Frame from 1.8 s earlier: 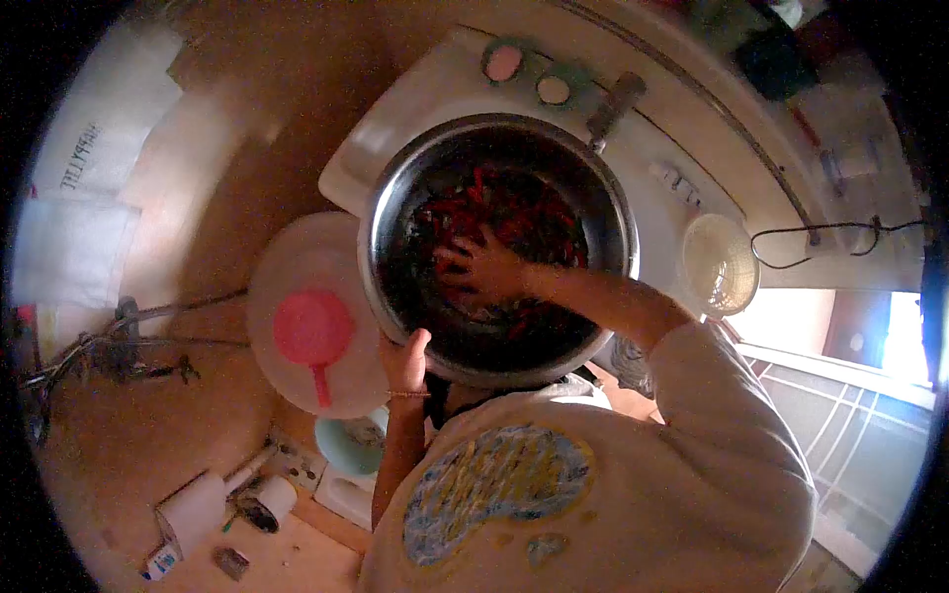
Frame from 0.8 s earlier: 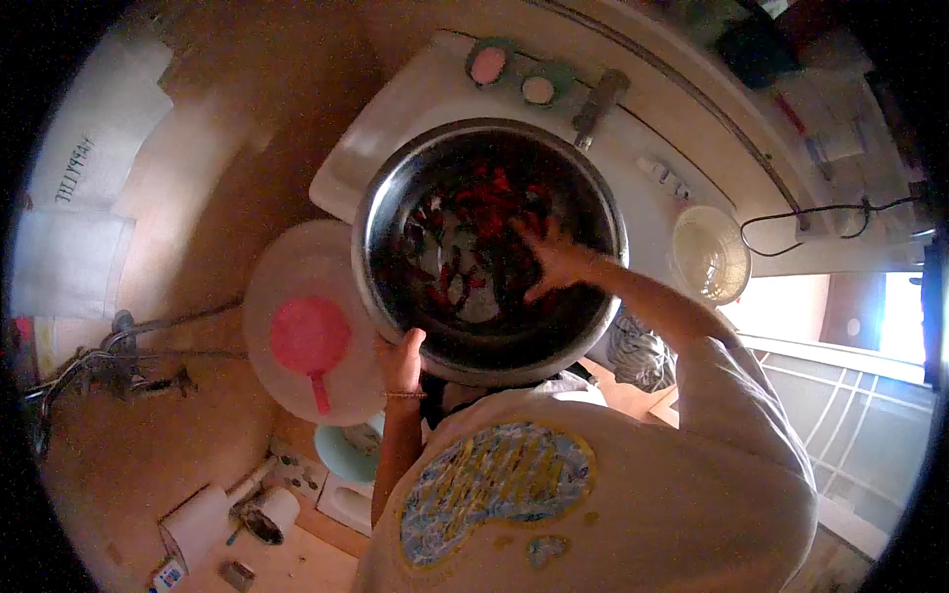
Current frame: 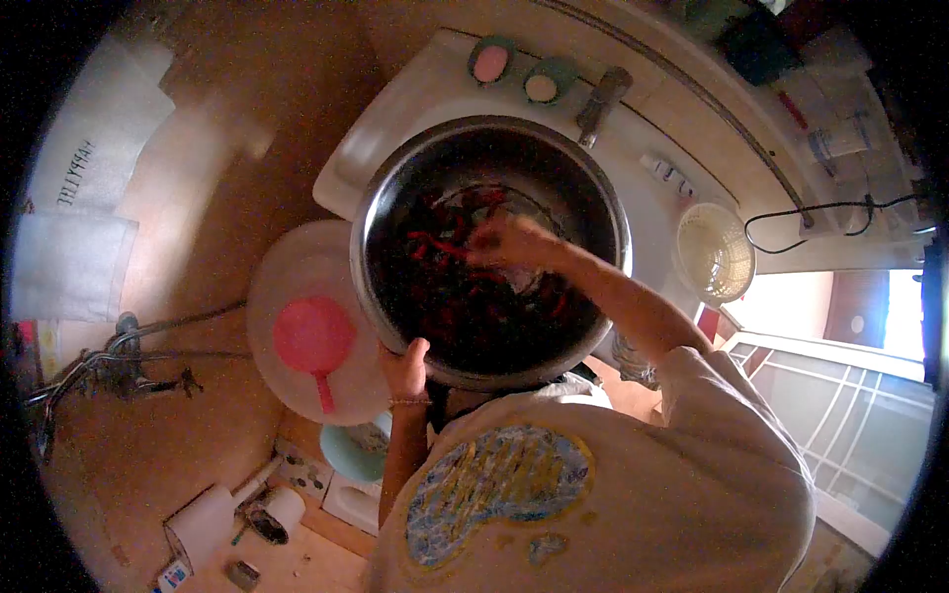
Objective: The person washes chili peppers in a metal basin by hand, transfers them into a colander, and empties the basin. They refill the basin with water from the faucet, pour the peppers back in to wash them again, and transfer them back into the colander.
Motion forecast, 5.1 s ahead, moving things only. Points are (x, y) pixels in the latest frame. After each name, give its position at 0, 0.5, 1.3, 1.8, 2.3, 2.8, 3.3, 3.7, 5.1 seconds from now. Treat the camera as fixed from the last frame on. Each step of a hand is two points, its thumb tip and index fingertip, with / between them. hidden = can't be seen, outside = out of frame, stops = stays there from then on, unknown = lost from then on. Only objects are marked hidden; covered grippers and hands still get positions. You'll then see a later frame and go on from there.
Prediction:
red and green chili peppers: (482, 267) (510, 272) (491, 243) (488, 255) (512, 257) (483, 245) (504, 245) (497, 274) (496, 273)
right hand: (476, 271)/(474, 237) (480, 345)/(451, 317) (483, 318)/(463, 277) (456, 319)/(427, 287) (477, 325)/(435, 291) (456, 296)/(426, 268) (449, 245)/(429, 214) (485, 246)/(479, 194) (453, 278)/(449, 253)

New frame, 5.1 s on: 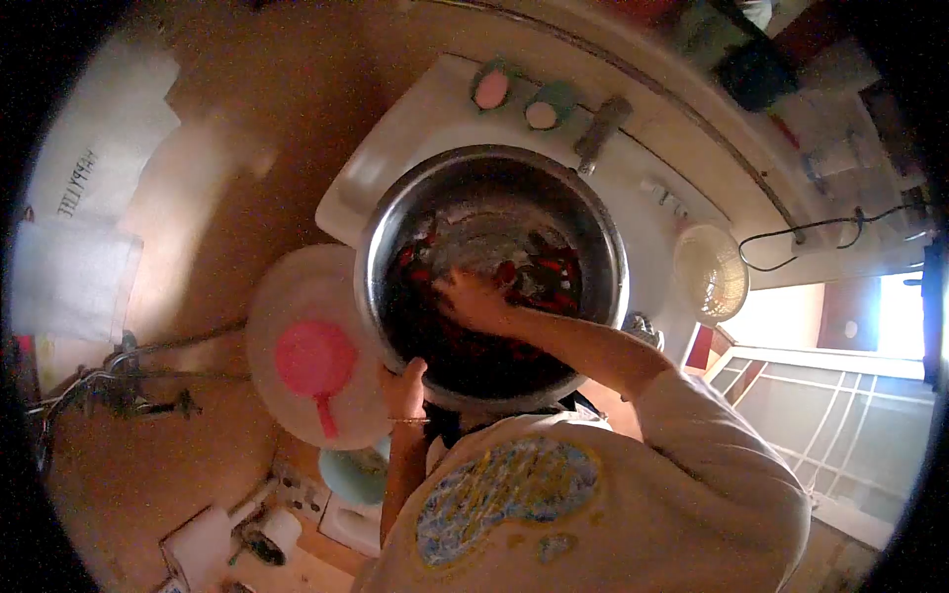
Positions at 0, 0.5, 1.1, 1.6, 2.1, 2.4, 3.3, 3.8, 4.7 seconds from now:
large metal basin: (491, 277) (491, 280) (484, 278) (475, 306) (466, 303) (466, 303) (468, 305) (468, 305) (477, 304)
red and green chili peppers: (486, 304) (492, 293) (482, 305) (474, 320) (489, 311) (491, 311) (479, 309) (474, 304) (475, 283)
right hand: (443, 311)/(439, 284) (521, 221)/(513, 207) (490, 262)/(464, 250) (477, 291)/(445, 270) (485, 308)/(464, 273) (490, 319)/(460, 290) (469, 301)/(444, 282) (472, 370)/(464, 324) (476, 362)/(442, 338)

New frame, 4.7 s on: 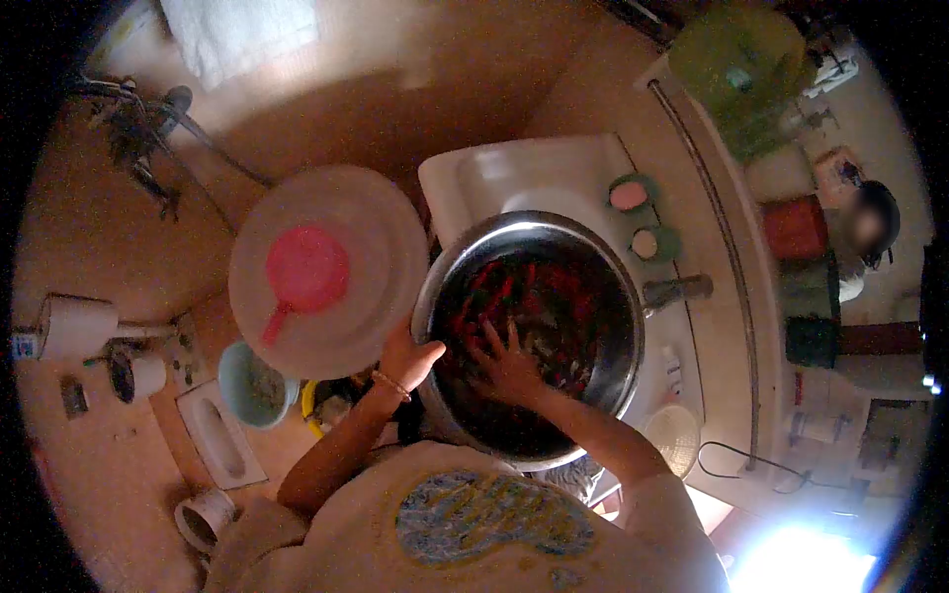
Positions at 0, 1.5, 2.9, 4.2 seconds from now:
red and green chili peppers: (526, 322) (504, 362) (536, 384) (524, 356)
left hand: (437, 346)/(427, 313) (430, 350)/(425, 324) (417, 350)/(410, 320) (425, 349)/(411, 325)
right hand: (479, 379)/(470, 342) (522, 370)/(517, 344) (489, 418)/(482, 384) (505, 390)/(498, 356)

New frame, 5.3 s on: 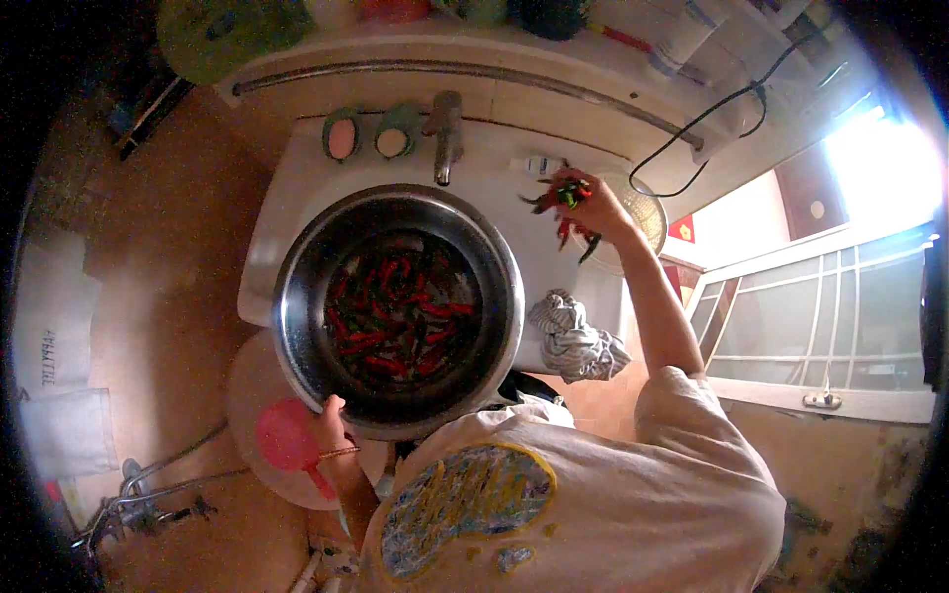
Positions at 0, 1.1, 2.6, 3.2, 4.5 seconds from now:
red and green chili peppers: (566, 205) (596, 226) (477, 267) (606, 222) (403, 355)
left hand: (335, 397)/(337, 401) (337, 400)/(317, 398) (339, 394)/(338, 401) (334, 395)/(325, 392) (340, 398)/(326, 387)
right hand: (557, 211)/(552, 186) (376, 302)/(359, 248) (476, 293)/(463, 253) (614, 230)/(608, 201) (427, 388)/(405, 344)

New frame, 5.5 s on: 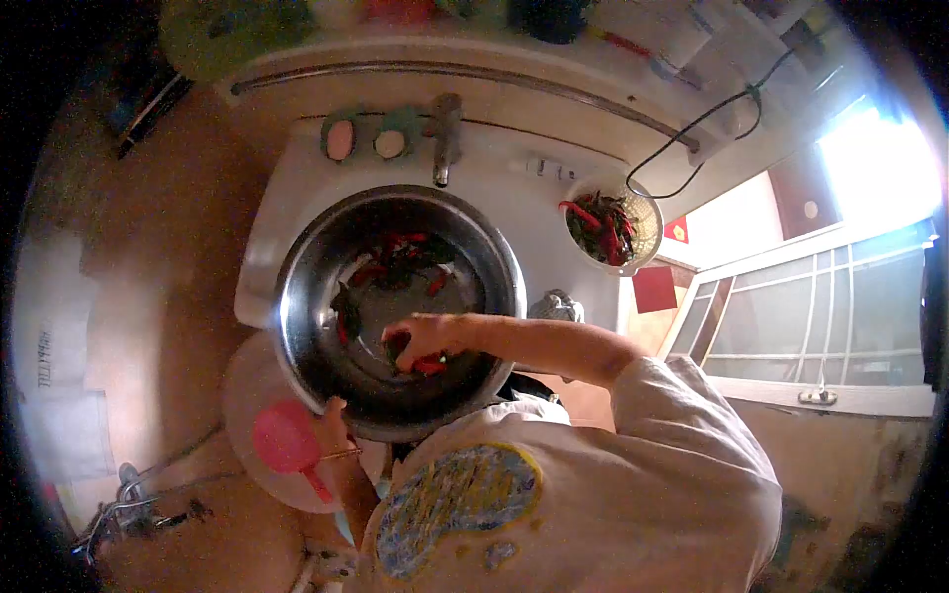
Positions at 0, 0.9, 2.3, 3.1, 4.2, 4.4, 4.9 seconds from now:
red and green chili peppers: (415, 353) (606, 223) (421, 385) (523, 228) (597, 225) stops
right hand: (406, 374)/(386, 341) (606, 237)/(610, 204) (433, 405)/(417, 383) (513, 244)/(501, 233) (367, 310)/(355, 280) (397, 310)/(383, 288) (383, 403)/(376, 382)

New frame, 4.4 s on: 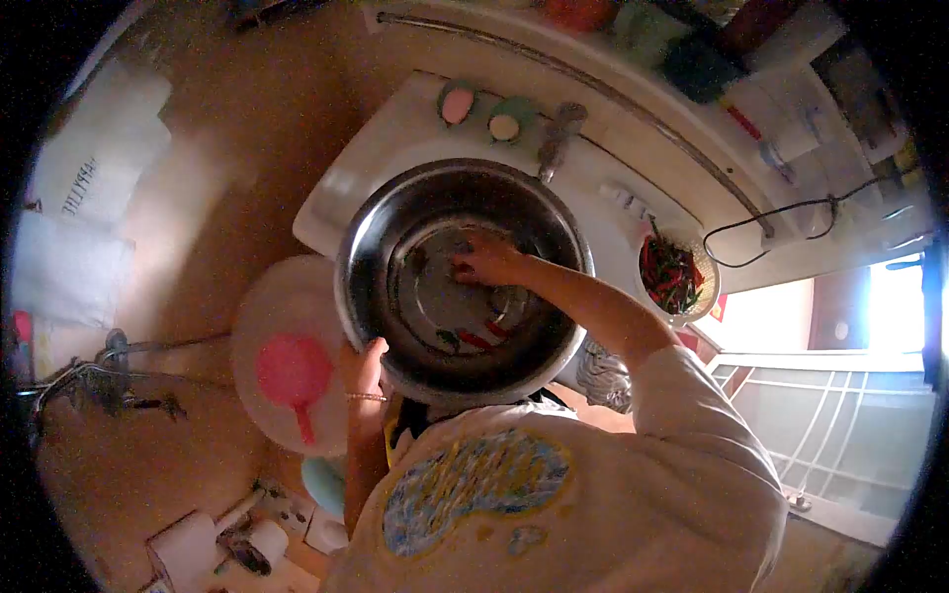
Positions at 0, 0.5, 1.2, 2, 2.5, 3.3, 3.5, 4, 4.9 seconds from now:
right hand: (462, 284)/(454, 259) (416, 367)/(414, 345) (454, 339)/(449, 337) (652, 250)/(659, 230) (501, 319)/(490, 293) (638, 257)/(647, 244) (643, 248)/(655, 228) (460, 272)/(457, 242) (452, 277)/(463, 241)

